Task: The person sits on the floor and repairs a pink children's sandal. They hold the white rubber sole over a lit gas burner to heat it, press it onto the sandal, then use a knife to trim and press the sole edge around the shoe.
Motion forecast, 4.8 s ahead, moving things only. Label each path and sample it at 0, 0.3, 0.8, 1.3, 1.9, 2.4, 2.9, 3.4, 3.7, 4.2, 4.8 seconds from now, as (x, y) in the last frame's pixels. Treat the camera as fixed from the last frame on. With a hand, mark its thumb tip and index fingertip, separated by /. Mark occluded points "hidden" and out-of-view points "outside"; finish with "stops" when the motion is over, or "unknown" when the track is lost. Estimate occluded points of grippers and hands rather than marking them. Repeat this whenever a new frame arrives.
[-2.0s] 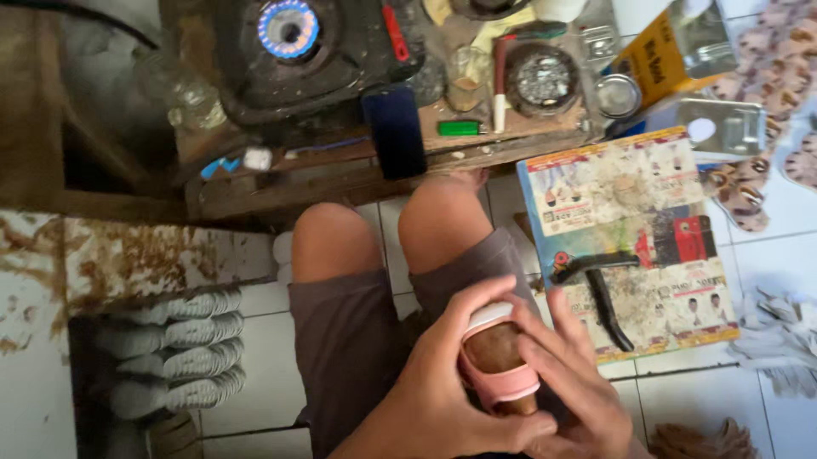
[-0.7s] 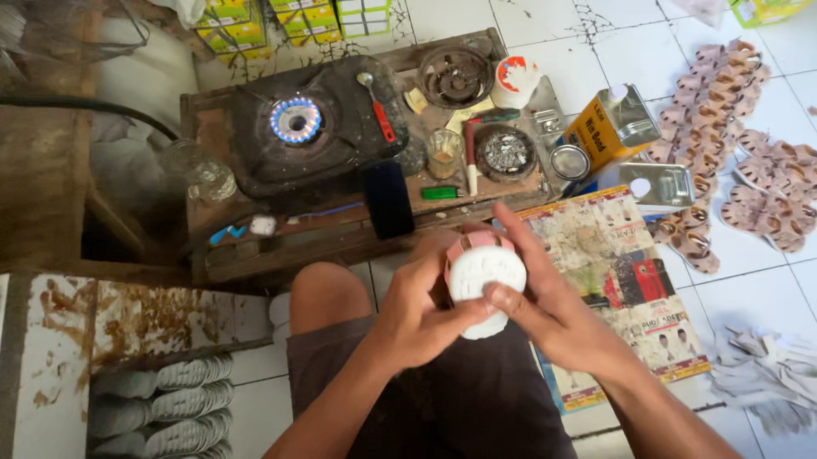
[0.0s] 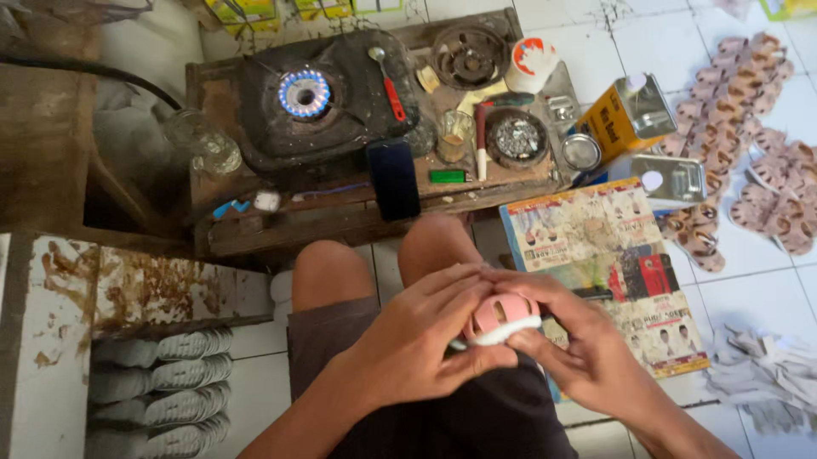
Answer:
pink sandal with white sole: (499, 319) (455, 422) (396, 382) (448, 427) (455, 419) (465, 420) (544, 290) (567, 240) (566, 242) (553, 230) (500, 298)
left hand: (499, 374)/(489, 296) (436, 426)/(480, 361) (380, 402)/(355, 329) (454, 429)/(409, 382) (460, 414)/(404, 386) (428, 401)/(416, 352) (396, 371)/(411, 322) (395, 376)/(409, 353) (399, 373)/(412, 352) (458, 315)/(459, 290) (514, 320)/(505, 267)
right hand: (512, 340)/(498, 293) (491, 384)/(464, 333) (457, 389)/(424, 359) outside/(456, 395) outside/(463, 387) outside/(470, 388) (578, 297)/(546, 281) (578, 238)/(596, 229) (573, 254)/(608, 227) (572, 260)/(537, 240) (533, 295)/(533, 223)

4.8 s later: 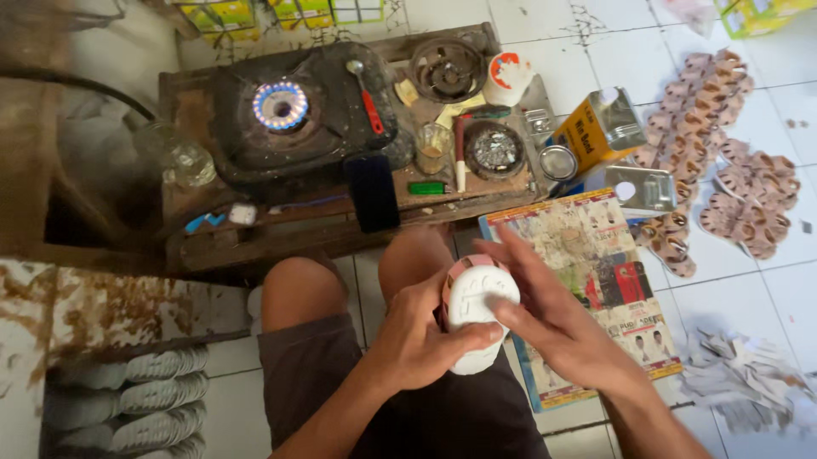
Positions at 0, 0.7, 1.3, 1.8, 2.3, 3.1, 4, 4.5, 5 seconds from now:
pink sandal with white sole: (477, 312) outside hidden outside outside hidden hidden hidden hidden
pink sandal upper on a brown last: hidden hidden hidden hidden hidden (377, 174) (396, 155) (399, 153) (378, 161)
white rubber sole: hidden hidden hidden hidden hidden (277, 300) (199, 230) (256, 80) (247, 81)
left hand: (492, 335)/(482, 281) outside/(262, 446) unknown
right hand: (509, 310)/(510, 238) (381, 382)/(331, 345) outside unknown

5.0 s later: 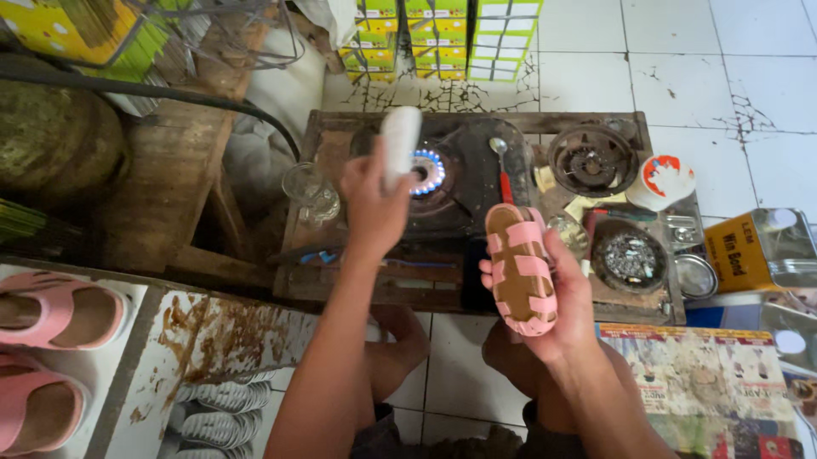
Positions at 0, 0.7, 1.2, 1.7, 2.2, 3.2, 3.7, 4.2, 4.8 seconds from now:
pink sandal upper on a brown last: (521, 269) (538, 271) (478, 202) (396, 152) (368, 131) (541, 458) outside outside outside
white rubber sole: (400, 148) (358, 179) (396, 164) (421, 328) (443, 318) (459, 450) outside outside outside
left hand: (407, 175)/(384, 138) (370, 168)/(354, 150) (400, 186)/(356, 136) (397, 297)/(430, 284) (401, 283)/(453, 279) (403, 418)/(447, 371) outside/(451, 424) outside/(457, 438) outside
right hand: (555, 233)/(508, 226) (576, 236)/(525, 231) (503, 164)/(479, 175) (402, 155)/(417, 134) (377, 135)/(390, 120) outside/(542, 396) outside outside outside

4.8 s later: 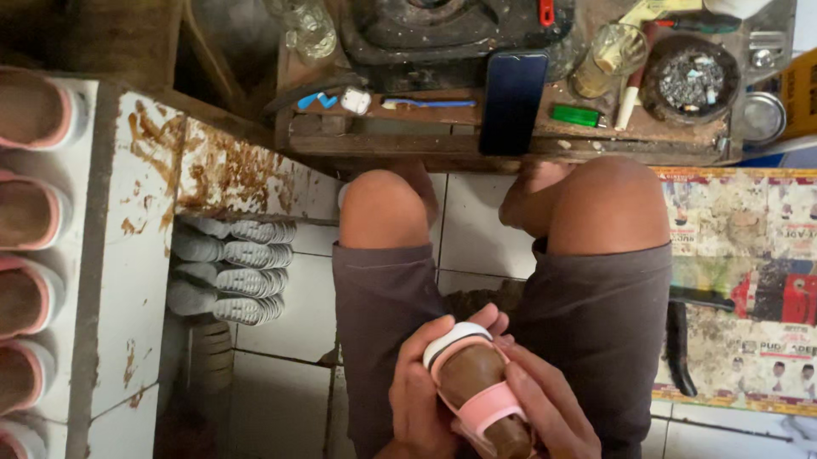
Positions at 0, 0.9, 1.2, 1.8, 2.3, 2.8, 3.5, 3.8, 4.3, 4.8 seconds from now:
pink sandal upper on a brown last: (483, 398) (494, 395) (508, 395) (541, 392) (580, 420) outside outside outside (482, 414) (511, 229)
white rubber sole: (449, 342) (459, 343) (469, 345) (488, 361) (544, 370) (511, 404) (502, 405) (498, 410) (512, 375) (517, 259)
left hand: (409, 371)/(449, 323) (420, 371)/(460, 324) (428, 371)/(466, 326) (431, 365)/(458, 314) (495, 453)/(530, 365) (488, 404)/(527, 391) (471, 416)/(500, 411) (467, 424)/(496, 419) (477, 406)/(475, 329) (520, 276)/(502, 181)
right hand: (459, 418)/(512, 362) (468, 420)/(521, 359) (482, 419)/(538, 352) (510, 414)/(521, 344) (621, 427)/(648, 336) outside/(572, 396) outside/(549, 408) outside/(545, 414) outside/(490, 387) (538, 293)/(587, 236)

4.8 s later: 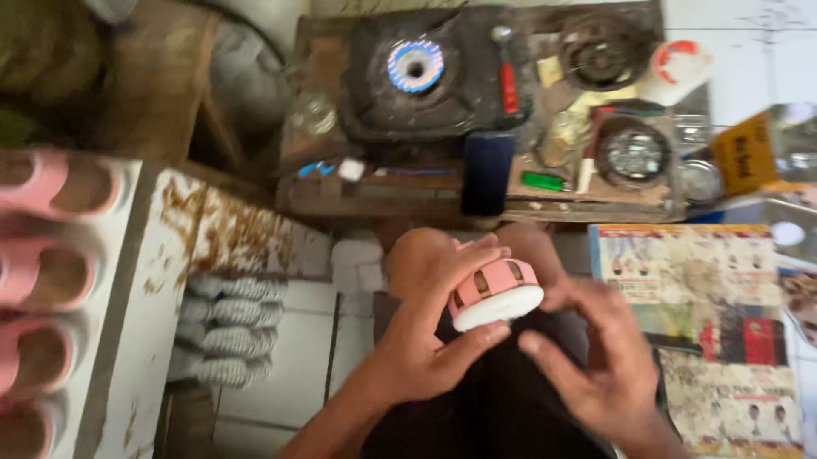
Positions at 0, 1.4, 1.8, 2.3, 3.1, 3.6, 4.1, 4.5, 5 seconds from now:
pink sandal upper on a brown last: (492, 283) (482, 415) (485, 431) (521, 424) (484, 391) (474, 378) (480, 376) (473, 379) (483, 376)
white rubber sole: (498, 309) (513, 392) (507, 389) (530, 380) (517, 381) (509, 371) (515, 370) (510, 371) (515, 359)
black T-shaped blade tool: (666, 349) (666, 349) (666, 349) (666, 349) (638, 383) (627, 390) (659, 448) outside outside
left hand: (501, 324)/(481, 242) (459, 395)/(477, 333) (481, 448)/(488, 369) (549, 431)/(501, 349) (462, 371)/(488, 323) (458, 370)/(491, 338) (453, 358)/(492, 321) (443, 343)/(480, 308) (429, 326)/(460, 297)
right hand: (520, 341)/(555, 287) (535, 432)/(532, 362) (524, 419)/(514, 369) (576, 418)/(584, 361) (620, 367)/(575, 351) (571, 415)/(549, 389) outside/(567, 432) outside/(558, 440) outside/(576, 431)

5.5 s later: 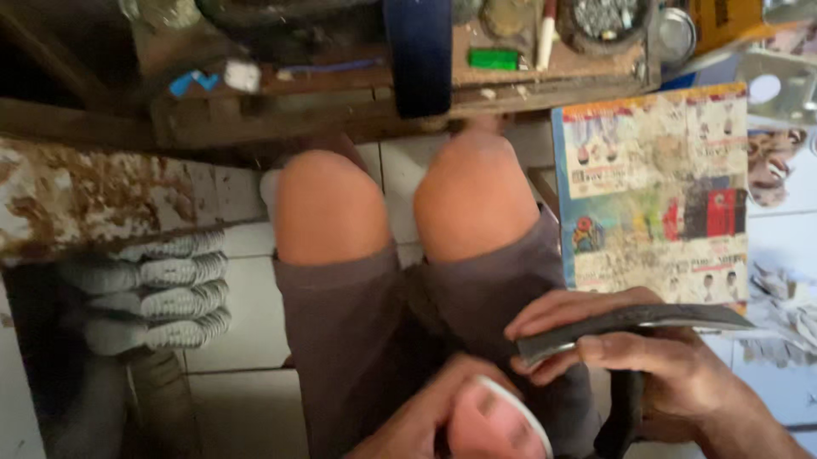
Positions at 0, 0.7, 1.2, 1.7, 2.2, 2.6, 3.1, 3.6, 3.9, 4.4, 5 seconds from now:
pink sandal upper on a brown last: (493, 426) (474, 362) (466, 338) (461, 340) (456, 339) (447, 330) (452, 325) (453, 332) (461, 331) (463, 334) (484, 351)
white rubber sole: (521, 407) (490, 327) (506, 318) (505, 320) (500, 313) (482, 285) (482, 276) (477, 287) (480, 287) (484, 294) (490, 314)
black T-shaped blade tool: (628, 328) (625, 261) (646, 346) (629, 403) (618, 430) (606, 398) (626, 366) (629, 341) (628, 311) (627, 288) (640, 279)
left hand: (503, 451)/(502, 389) (498, 385)/(487, 329) (468, 350)/(474, 304) (460, 321)/(467, 288) (455, 310)/(460, 295) (463, 324)/(459, 294) (461, 306)/(457, 286) (471, 335)/(460, 293) (482, 346)/(471, 302) (487, 342)/(480, 301) (505, 373)/(484, 323)
right hand: (601, 344)/(545, 348) (568, 324)/(520, 313) (580, 373)/(544, 345) (562, 401)/(544, 365) (563, 423)/(544, 381) (546, 400)/(529, 361) (548, 363)/(534, 325) (560, 351)/(532, 321) (564, 333)/(532, 306) (555, 328)/(514, 301) (572, 328)/(529, 308)

